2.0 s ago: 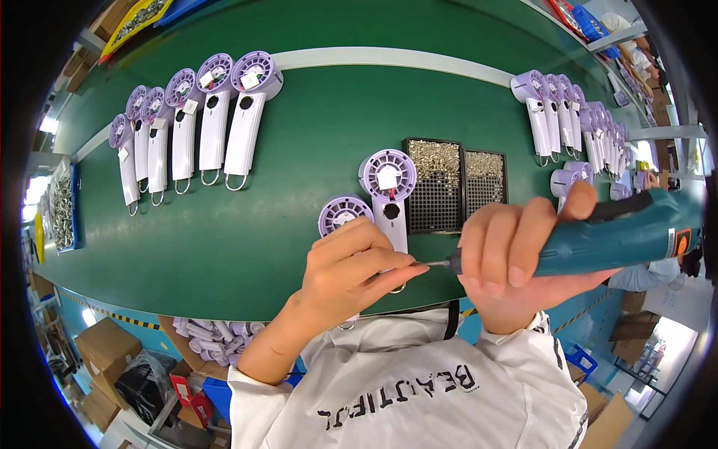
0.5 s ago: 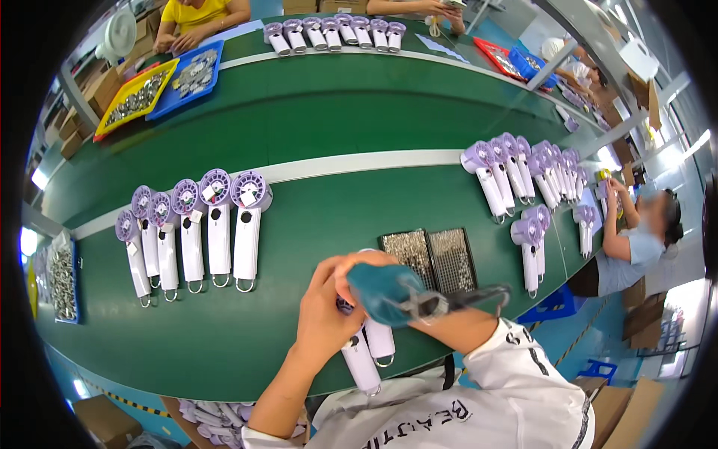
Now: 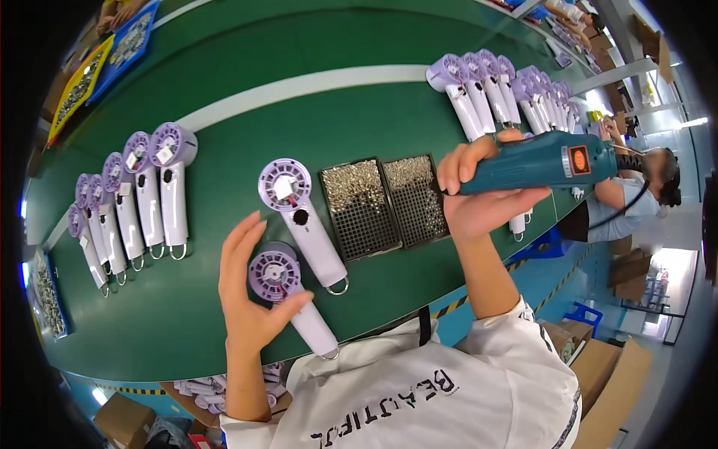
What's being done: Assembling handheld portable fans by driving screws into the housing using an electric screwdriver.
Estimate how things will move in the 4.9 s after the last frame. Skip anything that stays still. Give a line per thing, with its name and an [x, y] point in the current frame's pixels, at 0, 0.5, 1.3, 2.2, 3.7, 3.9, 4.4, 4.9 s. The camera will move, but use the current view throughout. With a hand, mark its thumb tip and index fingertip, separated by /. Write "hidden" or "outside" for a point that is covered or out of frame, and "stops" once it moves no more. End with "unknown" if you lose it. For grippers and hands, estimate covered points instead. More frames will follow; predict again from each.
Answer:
teal electric screwdriver: [525, 165] [511, 174] [439, 329] [441, 308] [539, 201] [526, 165] [511, 155] [531, 183]
purple and white handheld fan: [294, 303] [305, 295] stops
left hand: [307, 284]/[265, 225] [310, 281]/[273, 239] [342, 304]/[335, 301] [327, 292]/[299, 261] [296, 262]/[262, 234] [297, 265]/[258, 235] [299, 266]/[257, 236] [310, 267]/[261, 238]
right hand: [557, 198]/[500, 125] [551, 212]/[507, 138] [444, 346]/[387, 312] [502, 315]/[393, 279] [543, 244]/[480, 164] [551, 199]/[496, 124] [541, 196]/[476, 122] [569, 233]/[520, 134]

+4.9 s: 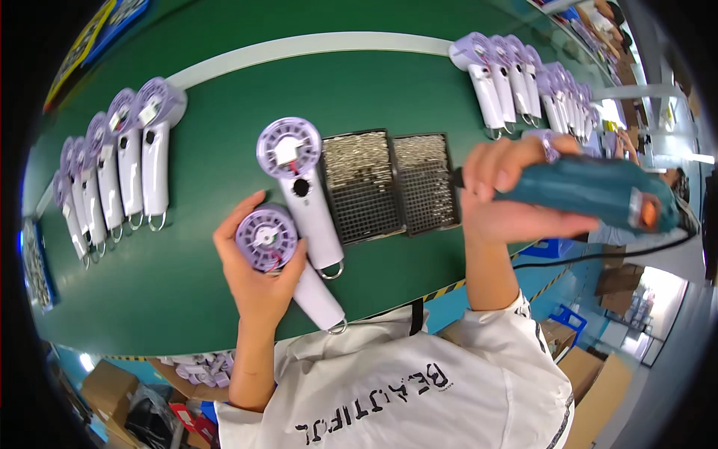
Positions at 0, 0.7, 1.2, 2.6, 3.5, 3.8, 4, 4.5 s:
teal electric screwdriver: [567, 189] [386, 244] [297, 185] [547, 184] [508, 283] [475, 295] [462, 307] [382, 370]
purple and white handheld fan: [294, 269] [313, 259] [317, 260] [296, 269] [302, 266] stops
left hand: [303, 242]/[250, 205] [320, 237]/[273, 197] [327, 239]/[277, 199] [304, 242]/[253, 202] [326, 281]/[317, 274] [318, 284]/[309, 278] [314, 287]/[302, 282] [297, 279]/[284, 275]
right hand: [592, 250]/[566, 132] [509, 304]/[315, 171] [395, 269]/[240, 147] [570, 237]/[536, 137] [598, 306]/[515, 228] [588, 321]/[457, 253] [581, 332]/[434, 267] [477, 403]/[297, 328]

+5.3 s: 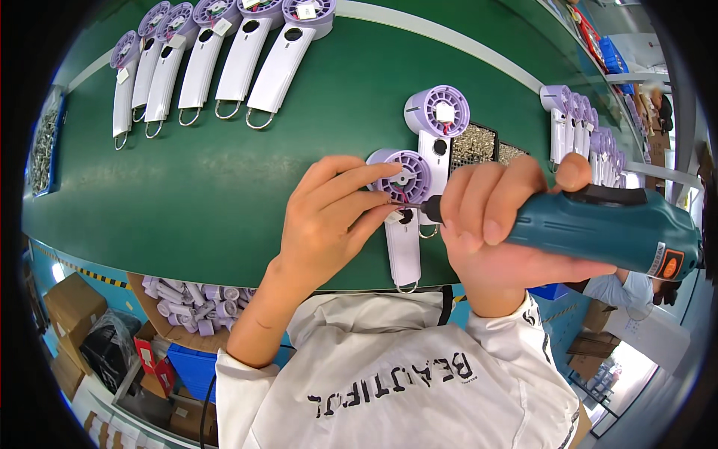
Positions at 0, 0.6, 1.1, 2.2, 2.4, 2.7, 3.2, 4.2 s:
teal electric screwdriver: [567, 224] [555, 211] [545, 222] [547, 229] [547, 224] [524, 233] [516, 228] [532, 194]
purple and white handheld fan: [401, 217] [399, 220] [399, 220] [399, 220] [399, 220] [399, 220] [405, 219] [389, 206]
left hand: [383, 209]/[379, 198] [361, 207]/[359, 198] [368, 218]/[368, 205] [380, 205]/[381, 192] [364, 220]/[362, 208] [404, 252]/[401, 243] [418, 254]/[419, 247] [402, 236]/[371, 202]
right hand: [618, 287]/[580, 177] [600, 266]/[549, 149] [589, 272]/[536, 169] [581, 272]/[502, 169] [558, 264]/[485, 184] [497, 257]/[451, 216] [467, 235]/[456, 207] [546, 212]/[501, 187]

